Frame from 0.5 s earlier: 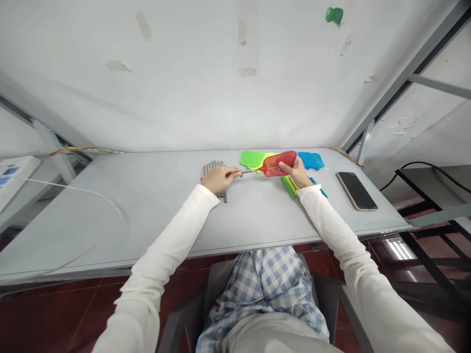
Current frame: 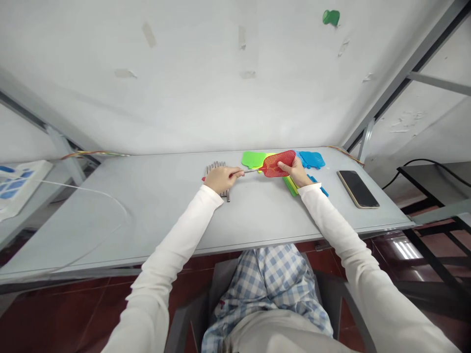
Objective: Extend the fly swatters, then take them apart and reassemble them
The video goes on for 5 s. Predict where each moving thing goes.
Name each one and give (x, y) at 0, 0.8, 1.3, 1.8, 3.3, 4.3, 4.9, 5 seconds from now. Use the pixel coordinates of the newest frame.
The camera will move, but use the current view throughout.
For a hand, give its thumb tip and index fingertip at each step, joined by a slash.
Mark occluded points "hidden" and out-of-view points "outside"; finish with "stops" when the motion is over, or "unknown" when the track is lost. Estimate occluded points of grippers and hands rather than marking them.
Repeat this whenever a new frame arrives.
red fly swatter: (256, 171) (177, 178) (171, 179) stops
telescopic metal rod: hidden (228, 182) (228, 182) hidden (233, 162) (243, 169) (216, 144) (221, 147)
green handle grip: (290, 186) (290, 186) (290, 186) (279, 189) (266, 170) (266, 171) (221, 168) (223, 169)
left hand: (242, 173)/(243, 175) (176, 188)/(176, 184) (212, 178)/(214, 176) unknown
right hand: (278, 163)/(277, 159) (277, 165)/(274, 165) (279, 173)/(285, 177) (271, 188)/(268, 181) (268, 172)/(265, 170) (265, 173)/(263, 170) (252, 176)/(256, 162) (252, 176)/(258, 163)

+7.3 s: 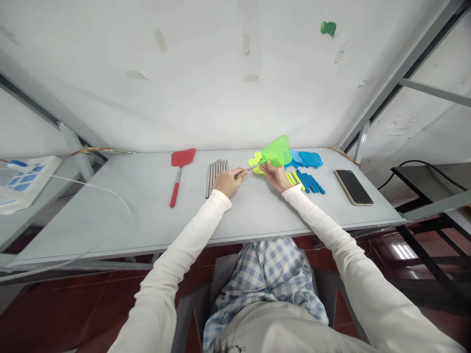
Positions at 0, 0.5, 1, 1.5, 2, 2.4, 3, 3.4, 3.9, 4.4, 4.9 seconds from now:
green swatter head: (277, 152) (191, 143) (197, 156) (179, 156) stops
telescopic metal rod: (251, 168) (185, 170) (192, 172) (178, 172) stops
green handle grip: (236, 176) hidden hidden hidden (176, 193) stops
telescopic metal rod: (230, 176) (230, 176) (230, 176) (230, 176) (230, 176) (240, 172) (257, 166) (252, 162) (252, 162) (251, 162) (246, 162)
yellow handle grip: (290, 178) (290, 178) (290, 178) (290, 178) (290, 178) (276, 185) (279, 176) (273, 170) (272, 171) (270, 170) (265, 170)
left hand: (246, 172)/(246, 174) (186, 181)/(184, 174) (193, 187)/(185, 176) (181, 183)/(172, 176) (230, 178)/(228, 175) unknown
right hand: (266, 162)/(268, 161) (264, 165)/(263, 161) (268, 167)/(266, 164) (276, 167)/(270, 166) (284, 173)/(285, 173) (272, 185)/(278, 181) (278, 178)/(278, 176) (275, 171)/(272, 170) (273, 172)/(269, 171) (274, 171)/(270, 169) (266, 175)/(261, 171)

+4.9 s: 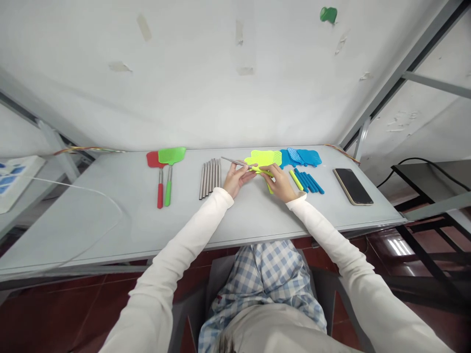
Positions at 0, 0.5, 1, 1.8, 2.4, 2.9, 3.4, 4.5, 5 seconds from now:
telescopic metal rod: (238, 163) (208, 139) (249, 167) (255, 163) (255, 161) (255, 166) (252, 168) (182, 169) (181, 172)
yellow handle grip: (261, 171) (214, 167) (214, 173) (215, 176) (214, 177) (217, 185) (214, 189) hidden (177, 193)
yellow swatter head: (254, 162) (254, 162) (257, 162) (284, 147) (287, 148) (285, 149) (283, 149) (184, 154) (186, 153)
left hand: (250, 166)/(246, 165) (219, 154)/(222, 149) (247, 170)/(250, 165) (247, 170)/(249, 163) (247, 169)/(249, 162) (250, 172)/(253, 168) (248, 173)/(250, 170) (194, 188)/(183, 172) (224, 177)/(224, 173)
right hand: (262, 175)/(258, 171) (271, 179)/(266, 166) (261, 172)/(261, 167) (276, 155)/(279, 152) (278, 154)/(279, 153) (274, 157)/(274, 154) (270, 158)/(269, 158) (271, 164)/(268, 164) (283, 171)/(284, 172)

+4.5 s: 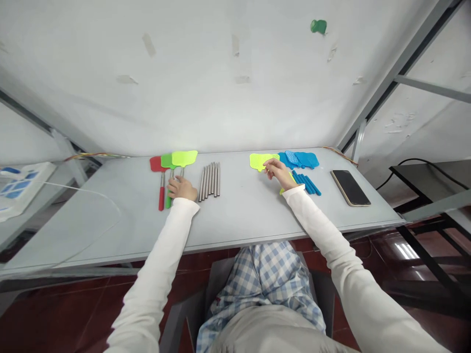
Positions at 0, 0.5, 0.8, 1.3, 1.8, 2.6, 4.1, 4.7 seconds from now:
telescopic metal rod: (219, 179) (219, 179) (232, 173) (239, 170) (232, 165) (233, 166) (243, 166) (251, 161)
yellow handle grip: (282, 190) (282, 190) (271, 179) (264, 179) (261, 176) (265, 171) (207, 170) (212, 181)
yellow swatter head: (258, 161) (258, 161) (258, 161) (258, 161) (258, 161) (258, 161) (267, 157) (284, 148)
left hand: (194, 191)/(183, 176) (223, 180)/(223, 177) (233, 183)/(232, 175) (240, 165)/(240, 167) (230, 162)/(228, 165) (230, 162)/(225, 167) (236, 169)/(241, 166) (239, 171)/(243, 165)
right hand: (268, 167)/(266, 167) (280, 174)/(281, 175) (274, 181)/(268, 173) (270, 181)/(268, 179) (265, 177)/(262, 175) (264, 173)/(261, 171) (275, 164)/(275, 152) (272, 157)/(269, 156)

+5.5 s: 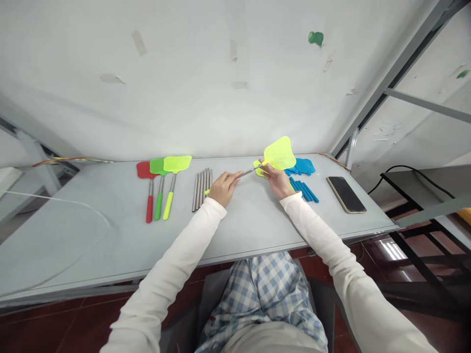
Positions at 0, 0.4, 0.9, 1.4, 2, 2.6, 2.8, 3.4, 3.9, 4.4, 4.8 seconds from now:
telescopic metal rod: (249, 171) (248, 172) (248, 176) (244, 174) (183, 179) (187, 183) stops
yellow handle grip: (208, 192) (208, 192) (217, 188) (226, 185) (206, 195) (185, 205) stops
yellow swatter head: (280, 154) (279, 154) (277, 157) (275, 154) (192, 157) (188, 163) stops
telescopic metal rod: (211, 177) (211, 177) (211, 177) (211, 177) (211, 177) (211, 177) (215, 180) (233, 178) (233, 170) (230, 171) (232, 176)
yellow handle grip: hidden hidden (290, 186) (290, 186) (290, 186) (286, 189) (285, 190) (281, 192) (266, 182) (262, 179) (256, 179)
left hand: (239, 179)/(242, 172) (238, 180)/(242, 173) (239, 182)/(246, 178) (238, 179)/(241, 177) (184, 196)/(182, 180) (213, 191)/(213, 187) (221, 193)/(222, 190) (233, 188)/(234, 180) (239, 171)/(235, 169) (237, 171)/(231, 170) (247, 177)/(243, 175)
right hand: (267, 164)/(261, 162) (266, 164)/(260, 163) (262, 169)/(259, 169) (261, 168)/(255, 168) (257, 177)/(253, 175) (283, 185)/(284, 183) (279, 192)/(278, 189) (279, 195)/(277, 187) (272, 184)/(268, 182) (269, 180)/(265, 178) (262, 181)/(259, 180)

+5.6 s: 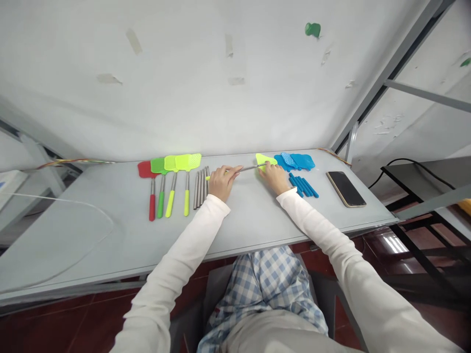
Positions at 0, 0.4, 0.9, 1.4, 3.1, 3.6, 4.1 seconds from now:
telescopic metal rod: (248, 169) (253, 167) (252, 164) (252, 164) (181, 184) (199, 185) (226, 185)
yellow handle grip: (208, 177) (209, 178) (210, 182) (209, 183) (186, 204) (200, 199) (216, 194)
yellow swatter head: (266, 161) (270, 151) (279, 145) (279, 148) (194, 152) (205, 161) (247, 146)
bunch of metal rods: (201, 187) (201, 187) (201, 187) (201, 187) (204, 182) (235, 182) (240, 186)
left hand: (238, 174)/(241, 167) (238, 175)/(241, 169) (237, 175)/(239, 169) (237, 175)/(239, 169) (187, 192)/(188, 176) (204, 195)/(206, 184) (225, 188)/(227, 178)
right hand: (262, 168)/(267, 166) (281, 155)/(279, 159) (275, 157)/(276, 154) (273, 159)/(276, 155) (200, 190)/(207, 178) (231, 185)/(237, 176) (244, 146)/(240, 151)

